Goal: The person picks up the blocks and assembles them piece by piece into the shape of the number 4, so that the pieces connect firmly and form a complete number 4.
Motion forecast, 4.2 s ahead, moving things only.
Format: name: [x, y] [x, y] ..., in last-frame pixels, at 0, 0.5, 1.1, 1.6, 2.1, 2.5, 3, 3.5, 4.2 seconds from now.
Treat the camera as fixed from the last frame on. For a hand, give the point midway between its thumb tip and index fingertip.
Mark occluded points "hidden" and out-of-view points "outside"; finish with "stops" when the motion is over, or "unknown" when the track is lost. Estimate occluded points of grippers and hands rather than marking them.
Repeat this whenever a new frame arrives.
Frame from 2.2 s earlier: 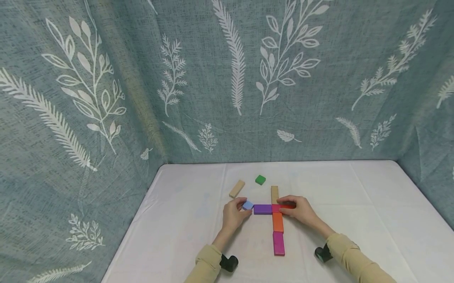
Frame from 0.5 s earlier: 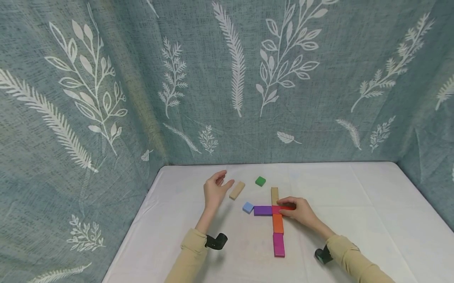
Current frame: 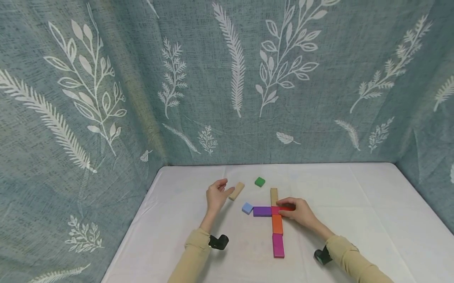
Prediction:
long natural wood block: [237, 191] [237, 191] [236, 191] [237, 190] [236, 190] [237, 189] [240, 186] [247, 179] [254, 185]
left hand: [221, 183] [223, 190] [225, 193] [225, 193] [225, 193] [226, 193] [228, 189] [235, 182] [242, 189]

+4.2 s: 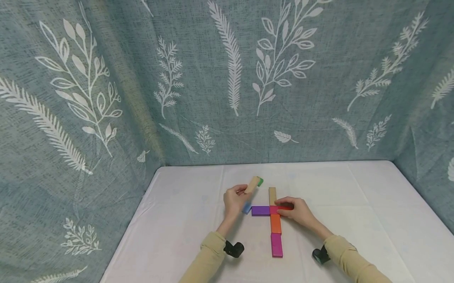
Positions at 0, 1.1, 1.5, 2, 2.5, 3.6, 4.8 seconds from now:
long natural wood block: [253, 185] [254, 193] stops
left hand: [240, 189] [242, 195] [243, 196] [243, 196] [242, 196] [240, 195] [238, 171]

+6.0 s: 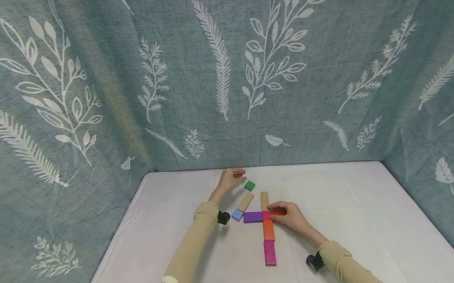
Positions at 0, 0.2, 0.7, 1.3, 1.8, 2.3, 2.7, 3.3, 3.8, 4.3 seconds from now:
green square block: [250, 186] [250, 186] [250, 186] [251, 186] [246, 184] [251, 177] [255, 177] [254, 187] stops
left hand: [236, 174] [238, 177] [238, 182] [240, 182] [236, 180] [240, 174] [243, 174] [243, 182] [243, 186] [242, 187]

